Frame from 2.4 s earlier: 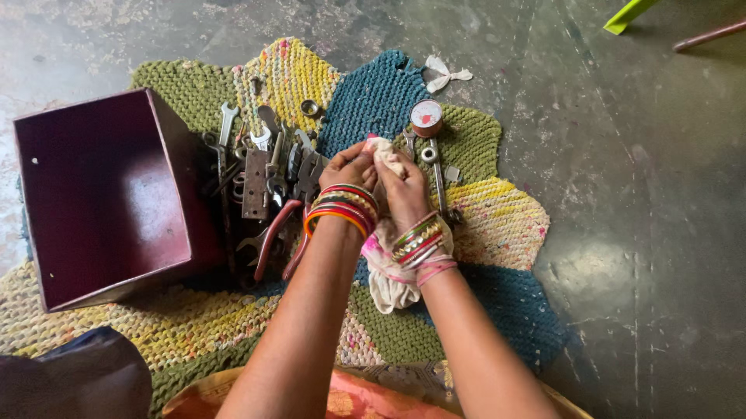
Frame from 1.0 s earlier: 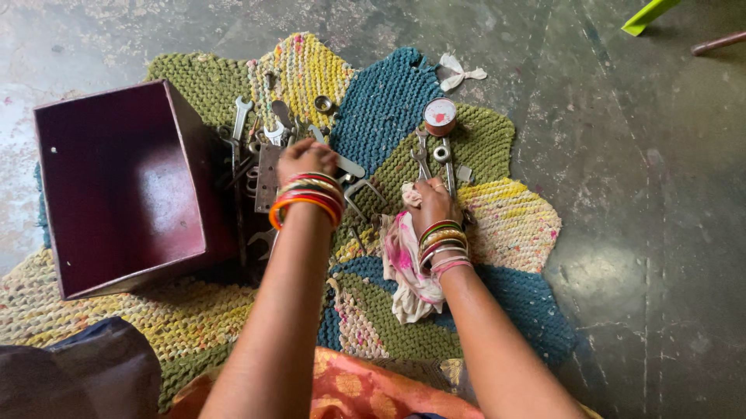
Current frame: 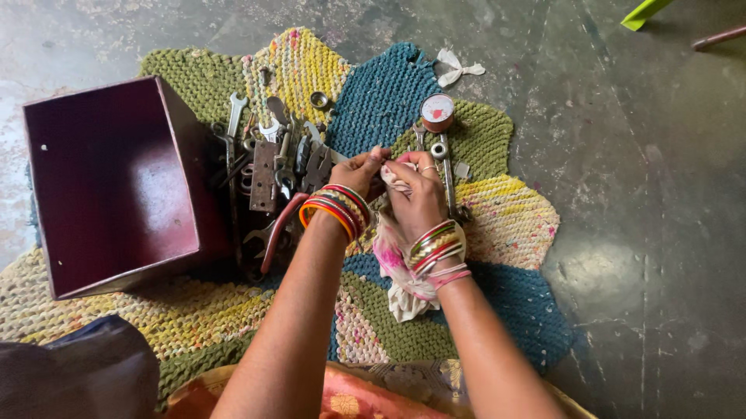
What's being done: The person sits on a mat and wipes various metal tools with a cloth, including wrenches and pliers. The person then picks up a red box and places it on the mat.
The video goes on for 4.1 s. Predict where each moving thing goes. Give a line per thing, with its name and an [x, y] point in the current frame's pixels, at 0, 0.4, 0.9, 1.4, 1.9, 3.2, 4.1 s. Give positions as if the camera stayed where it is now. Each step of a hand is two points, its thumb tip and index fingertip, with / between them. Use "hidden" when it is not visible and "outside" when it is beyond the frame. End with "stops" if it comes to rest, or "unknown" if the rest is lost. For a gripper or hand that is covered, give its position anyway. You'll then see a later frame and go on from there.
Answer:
white cloth with pink stains: [402, 262] [401, 258] [407, 258] [412, 259] [406, 266] [410, 257] [415, 275]
small round metal socket: [386, 164] [387, 157] [403, 165] [419, 172] hidden [416, 155] [423, 163]
left hand: [378, 151]/[388, 154] [378, 151]/[390, 157] [394, 165]/[399, 162] [406, 164]/[408, 163] [395, 156]/[399, 152] [416, 154]/[418, 153] [424, 162]/[418, 158]
right hand: [389, 181]/[388, 165] [390, 175]/[392, 163] [402, 173]/[405, 184] [434, 172]/[429, 170] [408, 172]/[404, 151] [435, 143]/[415, 143] [440, 157]/[430, 154]

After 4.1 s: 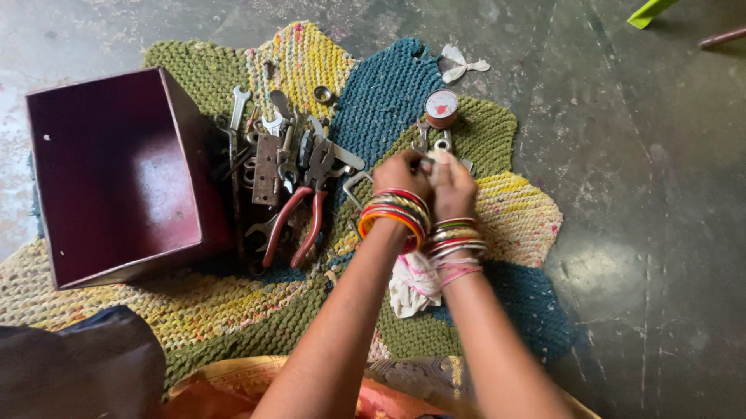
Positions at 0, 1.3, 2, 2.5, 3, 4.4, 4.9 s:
white cloth with pink stains: [415, 274] [410, 260] [405, 261] [425, 221] [433, 195] [411, 177] [402, 191]
small round metal socket: [424, 161] hidden [252, 125] stops
dark double open-ended wrench: hidden [424, 172] [391, 145] hidden hidden hidden [371, 35]
left hand: [426, 161]/[419, 157] [293, 150]/[260, 134] [393, 137]/[398, 142] [437, 112]/[433, 111] [446, 101]/[430, 99] [409, 81]/[399, 72] [376, 6]/[375, 16]
right hand: [442, 156]/[431, 152] [427, 197]/[439, 188] [414, 163]/[419, 158] [452, 87]/[453, 56] [448, 49]/[443, 68] [421, 36]/[419, 62] [408, 44]/[377, 74]

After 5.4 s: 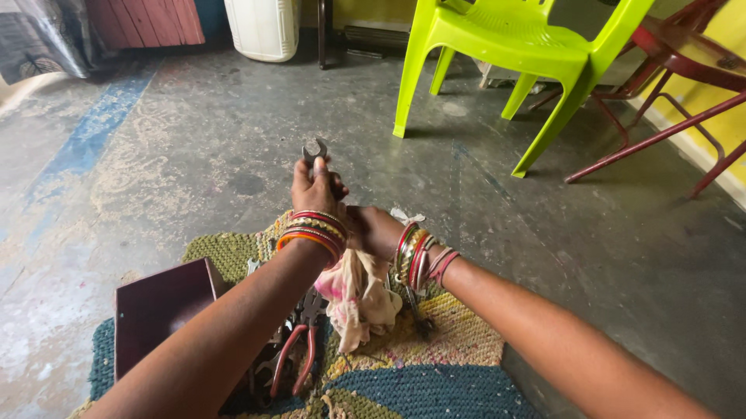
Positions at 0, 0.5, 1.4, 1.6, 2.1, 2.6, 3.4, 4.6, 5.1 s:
white cloth with pink stains: [358, 293] [362, 277] [360, 284] [360, 272] [364, 241] [352, 269] [373, 277] [388, 251] [375, 260]
dark double open-ended wrench: [323, 182] [306, 183] hidden hidden [334, 189] [334, 178] [348, 181] [327, 172] [355, 183]
left hand: [320, 158]/[323, 161] [290, 152]/[305, 180] [357, 195]/[360, 189] [341, 190]/[352, 189] [330, 171]/[349, 182] [321, 148]/[347, 155] [352, 174]/[352, 175] [330, 157]/[331, 172] [351, 162]/[355, 171]
right hand: [341, 243]/[342, 226] [334, 198]/[344, 199] [348, 156]/[350, 167] [334, 169]/[329, 160] [387, 152]/[368, 157] [349, 199]/[344, 202] [385, 205]/[378, 201] [417, 163]/[405, 154] [369, 188]/[382, 181]

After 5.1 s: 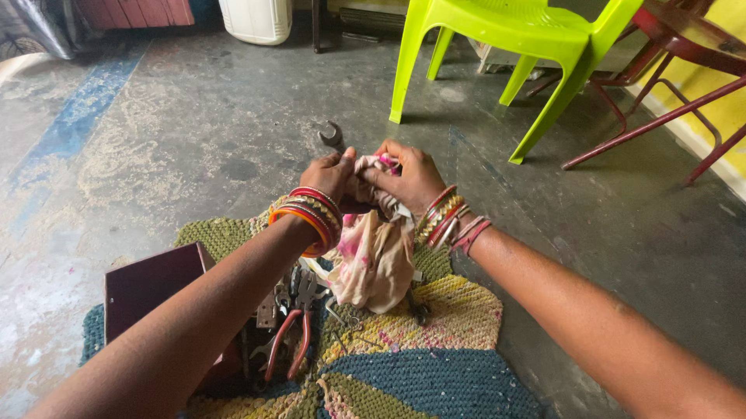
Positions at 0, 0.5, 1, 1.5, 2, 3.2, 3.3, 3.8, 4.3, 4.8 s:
white cloth with pink stains: [373, 247] [379, 248] [380, 247] [379, 246] [380, 242] [377, 257] [375, 261] [375, 262] [380, 250] [371, 261]
dark double open-ended wrench: [352, 169] [360, 175] [365, 180] [364, 179] [367, 173] [357, 180] [354, 186] [350, 188] [329, 175] [337, 172]
left hand: [348, 147]/[352, 157] [356, 149]/[359, 156] [350, 145]/[362, 162] [349, 145]/[363, 159] [347, 131]/[368, 145] [341, 132]/[371, 155] [337, 133]/[371, 151] [333, 137]/[365, 152] [300, 121]/[339, 134] [303, 116]/[343, 124]
right hand: [367, 173]/[380, 166] [369, 166]/[381, 165] [371, 163]/[382, 167] [369, 162]/[377, 164] [371, 157]/[376, 159] [378, 186]/[378, 181] [375, 196]/[379, 187] [370, 195]/[373, 189] [386, 188]/[390, 183] [366, 208]/[357, 202]

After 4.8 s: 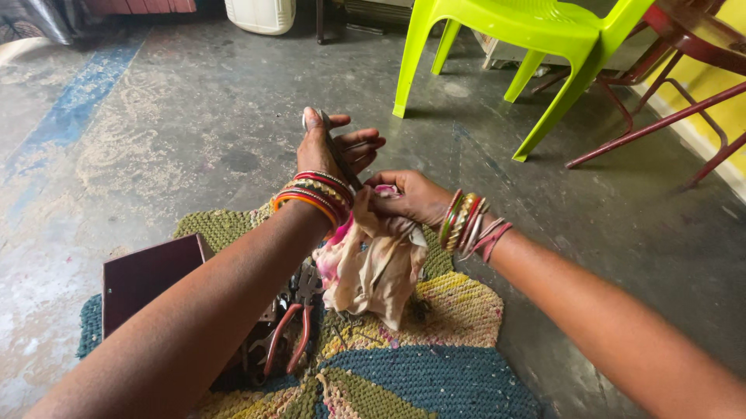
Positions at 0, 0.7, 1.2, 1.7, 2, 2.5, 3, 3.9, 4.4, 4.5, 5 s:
white cloth with pink stains: [373, 258] [378, 258] [378, 240] [380, 247] [383, 246] [389, 245] [391, 239] [398, 246] [394, 315] [394, 317] [390, 329]
dark double open-ended wrench: [342, 166] [350, 171] [376, 193] [372, 195] [366, 199] [355, 204] [267, 277] stops
left hand: [307, 108]/[347, 117] [338, 130]/[356, 141] [384, 186]/[384, 186] [390, 194]/[392, 191] [388, 190]/[390, 193] [364, 185]/[369, 197] [275, 256]/[274, 263] [384, 289]/[386, 274] [379, 285]/[374, 285] [376, 283]/[374, 282] [374, 257]/[369, 262]
right hand: [369, 204]/[360, 198] [385, 193]/[382, 197] [378, 167]/[377, 165] [382, 170]/[375, 168] [382, 172]/[376, 162] [414, 174]/[406, 172] [417, 173]/[407, 173] [403, 169]/[393, 177] [397, 258]/[399, 252] [394, 256]/[395, 250] [380, 270]/[392, 269]

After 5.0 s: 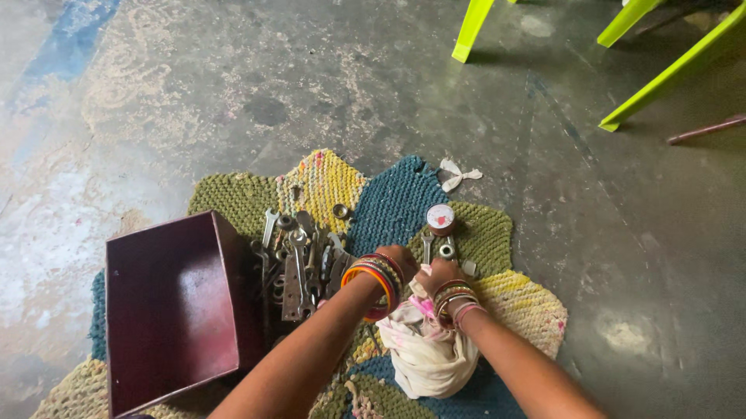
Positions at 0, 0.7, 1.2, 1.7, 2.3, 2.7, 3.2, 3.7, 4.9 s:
white cloth with pink stains: [428, 343] [437, 352] [460, 316] [441, 311] [423, 299] [425, 298] [430, 298] [429, 289] [396, 323]
slim silver open-ended wrench: [427, 250] [429, 219] hidden hidden hidden hidden hidden hidden [340, 170]
left hand: [417, 266]/[410, 268] [430, 224]/[430, 229] [464, 228]/[454, 224] [461, 219]/[451, 218] [433, 212]/[419, 204] [426, 213]/[414, 207] [426, 217]/[417, 211] [433, 214]/[414, 217] [312, 141]/[332, 148]
right hand: [421, 273]/[435, 271] [449, 271]/[448, 266] [468, 204]/[465, 195] [467, 182]/[455, 184] [444, 173]/[436, 182] [447, 177]/[428, 182] [446, 181]/[431, 183] [457, 167]/[446, 192] [372, 239]/[394, 238]

